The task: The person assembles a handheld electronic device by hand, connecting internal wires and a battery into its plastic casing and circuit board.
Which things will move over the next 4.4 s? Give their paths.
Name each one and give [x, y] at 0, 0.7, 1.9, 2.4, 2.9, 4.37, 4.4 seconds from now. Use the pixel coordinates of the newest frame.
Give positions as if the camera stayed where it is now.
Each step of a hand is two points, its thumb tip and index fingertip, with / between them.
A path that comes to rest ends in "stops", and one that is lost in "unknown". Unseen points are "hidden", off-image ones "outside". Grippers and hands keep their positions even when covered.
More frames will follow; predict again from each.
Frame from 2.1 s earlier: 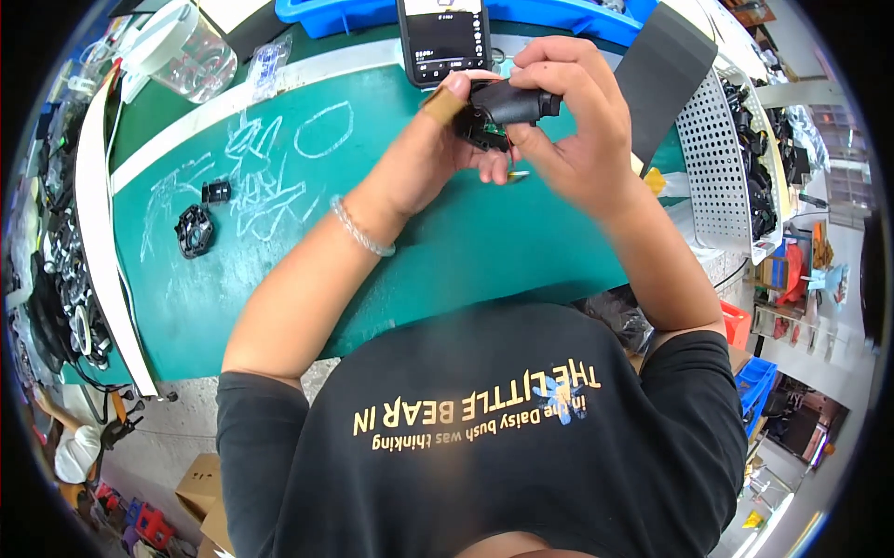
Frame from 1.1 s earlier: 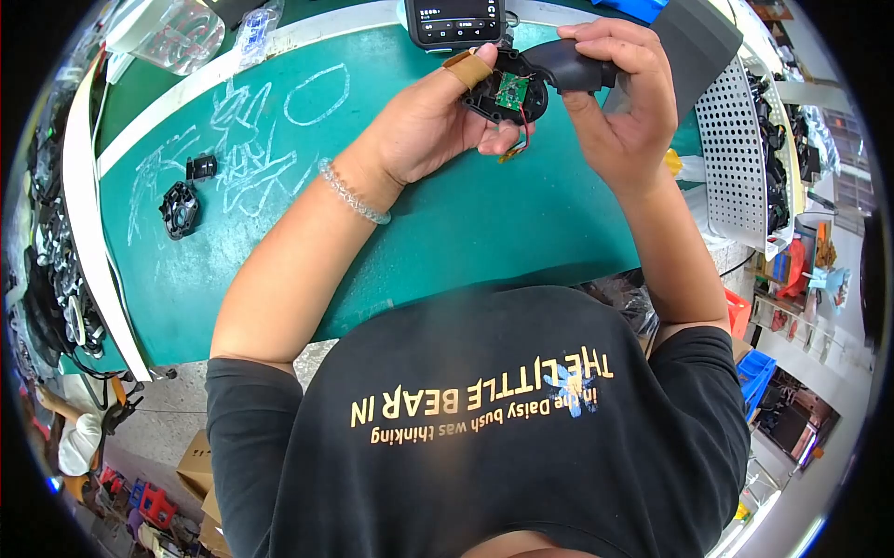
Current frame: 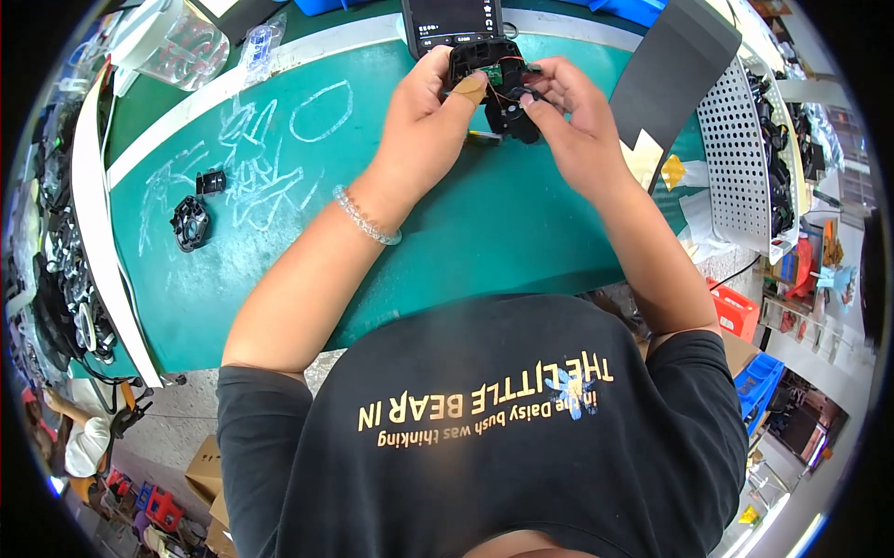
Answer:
black plastic casing with green circuit board: [485, 68] [479, 67] [501, 84] [509, 51] [518, 62] [467, 69] [467, 68]
curved black plastic cover: [520, 114] [526, 110] [498, 133] [495, 109] [502, 107] [466, 131] [466, 131]
small silver battery with yellow tape: [483, 137] [479, 137] hidden hidden [459, 37] [375, 70] [375, 70]
left hand: [484, 78]/[490, 67] [489, 77]/[490, 64] [482, 102]/[480, 70] [474, 95]/[466, 70] [489, 90]/[484, 61] [472, 75]/[466, 64] [472, 75]/[466, 64]
right hand: [523, 98]/[525, 82] [535, 87]/[522, 74] [499, 91]/[499, 75] [514, 56]/[510, 52] [524, 61]/[519, 51] [522, 69]/[519, 48] [522, 69]/[518, 49]

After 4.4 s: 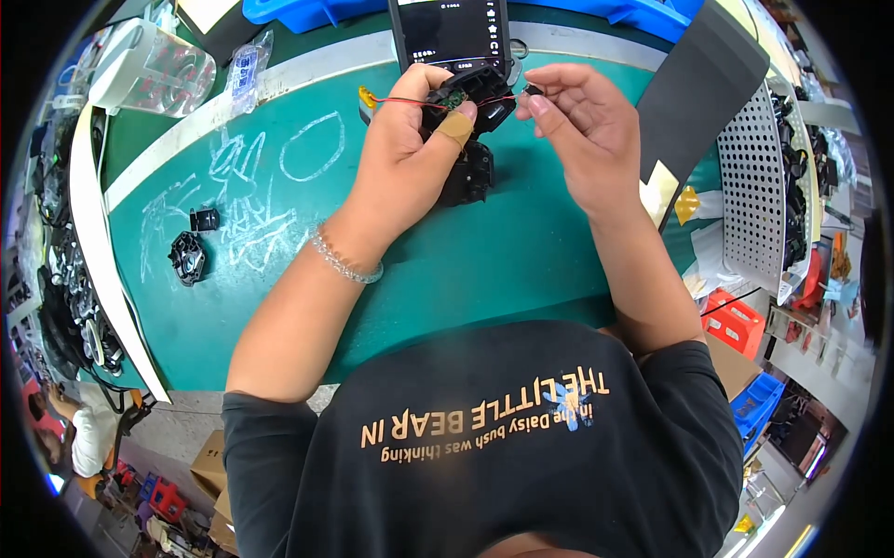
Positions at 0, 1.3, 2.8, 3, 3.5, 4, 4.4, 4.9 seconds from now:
black plastic casing with green circuit board: [471, 100] [486, 112] [487, 127] [489, 120] [488, 123] [484, 121] [490, 137] [486, 127]
small silver battery with yellow tape: [367, 103] [384, 105] [387, 122] [396, 138] [396, 140] [394, 126] [397, 132] [390, 127]
left hand: [476, 108]/[470, 94] [489, 124]/[486, 115] [496, 141]/[502, 120] [496, 132]/[497, 117] [491, 132]/[487, 122] [490, 129]/[494, 112] [498, 148]/[498, 133] [489, 136]/[489, 125]
right hand: [533, 103]/[529, 78] [523, 101]/[532, 105] [521, 119]/[520, 115] [508, 115]/[521, 102] [502, 122]/[527, 112] [515, 119]/[517, 105] [526, 126]/[518, 129] [614, 87]/[583, 81]

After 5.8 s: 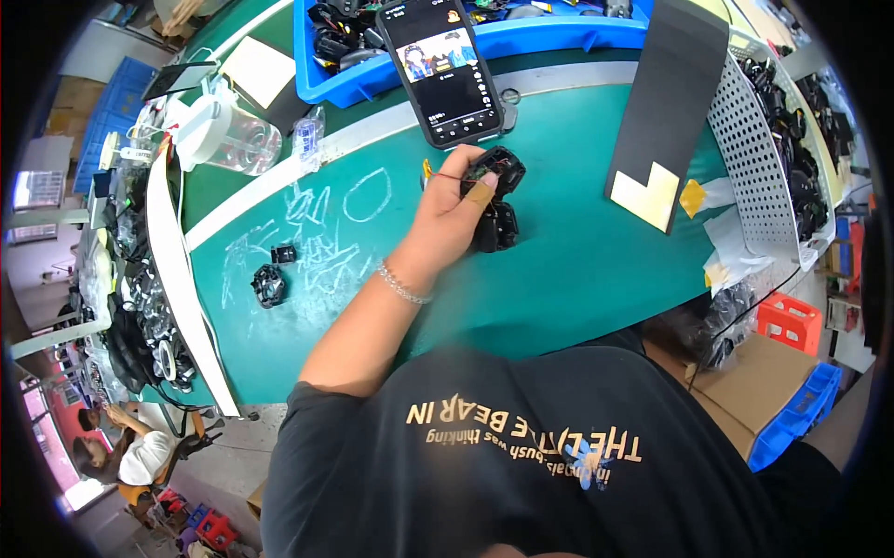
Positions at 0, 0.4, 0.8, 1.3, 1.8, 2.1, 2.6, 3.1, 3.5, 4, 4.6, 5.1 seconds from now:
black plastic casing with green circuit board: [494, 172] [490, 169] [494, 170] [494, 170] [499, 168] [493, 172] [481, 158] [486, 159] [486, 176] [485, 158] stops
left hand: [496, 176]/[497, 168] [491, 173]/[490, 163] [495, 171]/[494, 158] [496, 172]/[496, 162] [503, 171]/[503, 162] [503, 177]/[502, 169] [486, 158]/[489, 149] [492, 164]/[495, 154] [494, 179]/[495, 171] [493, 165]/[490, 158] stops
right hand: [743, 94]/[725, 74] [795, 150]/[779, 127] [793, 164]/[778, 142] [774, 153]/[757, 130] [715, 105]/[692, 84] [640, 54]/[613, 41] [560, 56]/[542, 50] [503, 140]/[498, 151] [510, 153]/[510, 167] [494, 155]/[508, 137] stops

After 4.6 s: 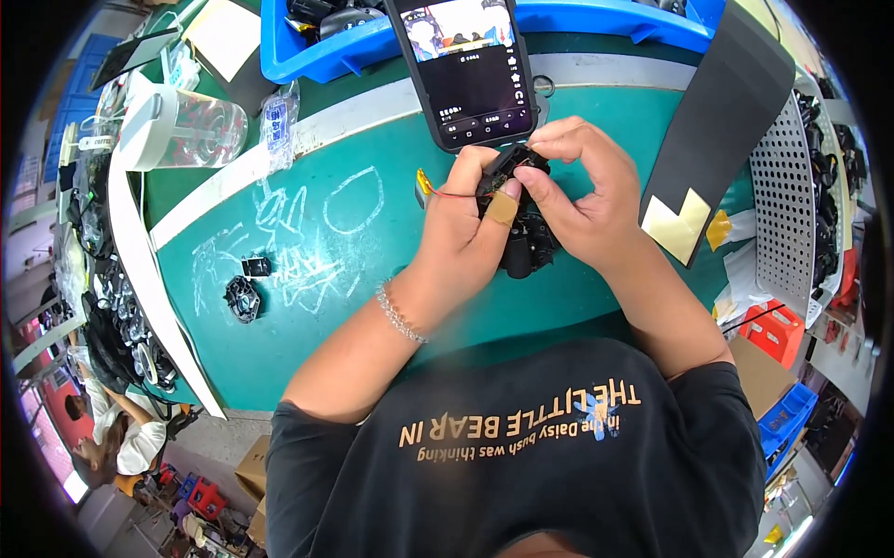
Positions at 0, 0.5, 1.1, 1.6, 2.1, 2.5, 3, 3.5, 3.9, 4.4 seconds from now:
black plastic casing with green circuit board: [511, 172] [510, 169] [542, 236] [545, 300] [541, 221] [528, 209] [528, 223] stops
curved black plastic cover: [528, 247] [528, 247] [504, 299] [490, 324] [512, 278] [522, 279] stops
small silver battery with yellow tape: [423, 188] [422, 185] [483, 179] [510, 216] [552, 138] [552, 146] [530, 165] [531, 169] stops
left hand: [517, 183]/[512, 171] [517, 181]/[514, 167] [541, 236]/[549, 218] [549, 309]/[562, 303] [534, 230]/[533, 209] [528, 214]/[529, 181] [516, 224]/[550, 193] [524, 223]/[558, 198] stops
right hand: [521, 170]/[547, 153] [520, 169]/[546, 155] [564, 156]/[541, 151] [519, 228]/[483, 216] [556, 154]/[551, 126] [553, 152]/[541, 123] [561, 153]/[558, 129] [679, 207]/[687, 186] [681, 202]/[678, 187] [694, 177]/[693, 172]

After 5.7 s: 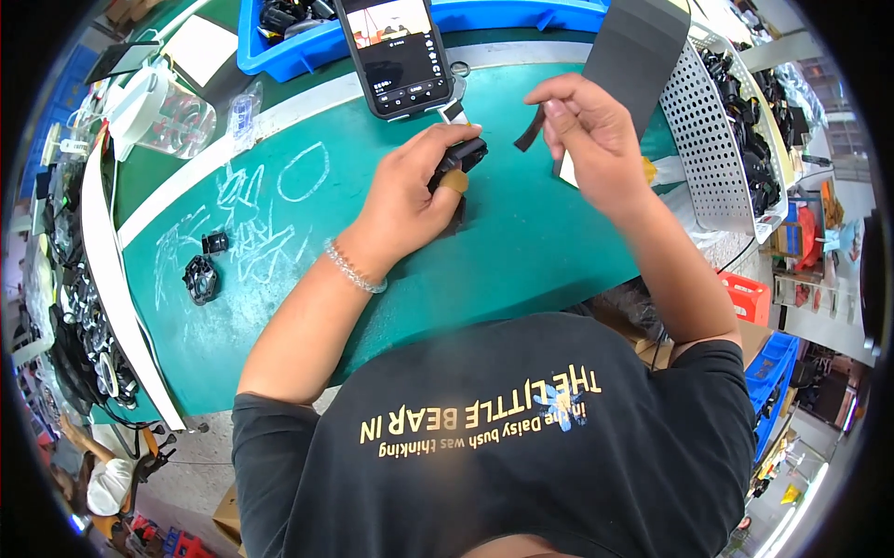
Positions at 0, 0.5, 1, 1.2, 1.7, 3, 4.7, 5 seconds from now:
black plastic casing with green circuit board: [460, 159] [458, 156] [459, 159] [465, 164] [477, 181] [478, 189] [492, 199] [492, 199]
small silver battery with yellow tape: [453, 113] [449, 109] [450, 113] [452, 120] [464, 134] [462, 133] [477, 148] [475, 148]
black foam adhesive strip: [531, 128] [470, 97] [477, 102] [479, 110] [472, 125] [484, 132] [498, 136] [494, 129]
left hand: [447, 171]/[474, 135] [452, 171]/[469, 131] [448, 179]/[471, 131] [449, 186]/[472, 137] [469, 195]/[483, 146] [464, 206]/[481, 150] [469, 203]/[493, 165] [479, 207]/[500, 166]
right hand: [547, 108]/[524, 106] [505, 105]/[492, 101] [488, 98]/[477, 81] [484, 112]/[479, 94] [479, 124]/[477, 106] [476, 133]/[488, 119] [488, 144]/[503, 135] [484, 145]/[484, 95]

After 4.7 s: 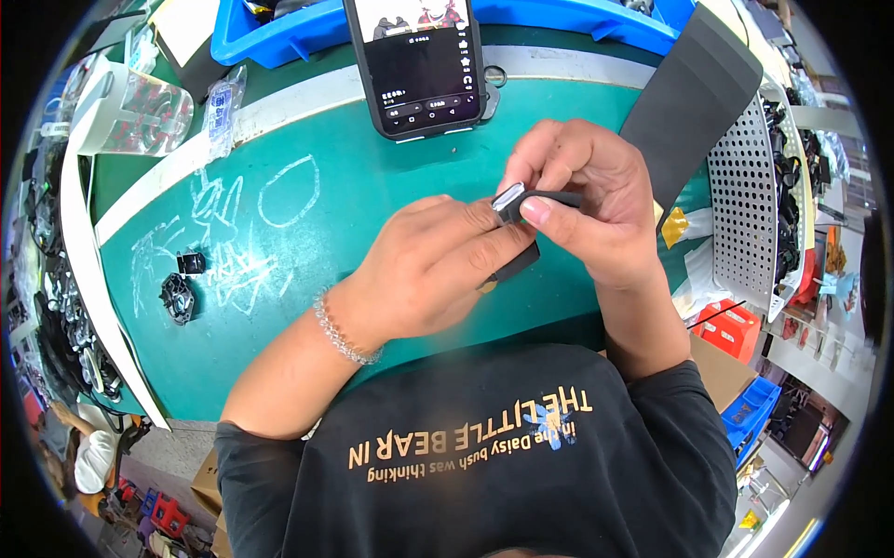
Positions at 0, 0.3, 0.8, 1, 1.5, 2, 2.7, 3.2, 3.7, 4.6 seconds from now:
black plastic casing with green circuit board: [515, 264] [515, 264] [512, 268] [510, 269] [517, 284] [513, 263] [514, 277] [518, 281] [519, 284] [462, 177]
small silver battery with yellow tape: [510, 202] [508, 205] [503, 207] [499, 208] [501, 228] [494, 207] [497, 228] [505, 232] [513, 243] [522, 132]
black foam adhesive strip: [542, 201] [541, 194] [539, 197] [529, 196] [527, 213] [510, 191] [510, 218] [519, 226] [527, 237] [533, 132]
left hand: [486, 256]/[526, 228] [497, 263]/[534, 232] [495, 260]/[528, 235] [496, 257]/[523, 238] [501, 267]/[532, 255] [494, 256]/[525, 236] [501, 260]/[526, 252] [505, 262]/[533, 252] [508, 269]/[532, 262] [461, 179]/[448, 164]
right hand: [527, 209]/[548, 200] [524, 213]/[536, 144] [523, 215]/[517, 156] [534, 199]/[512, 178] [540, 188]/[516, 209] [515, 188]/[531, 165] [503, 238]/[516, 201] [504, 261]/[509, 216] [512, 280]/[509, 238] [510, 141]/[508, 122]

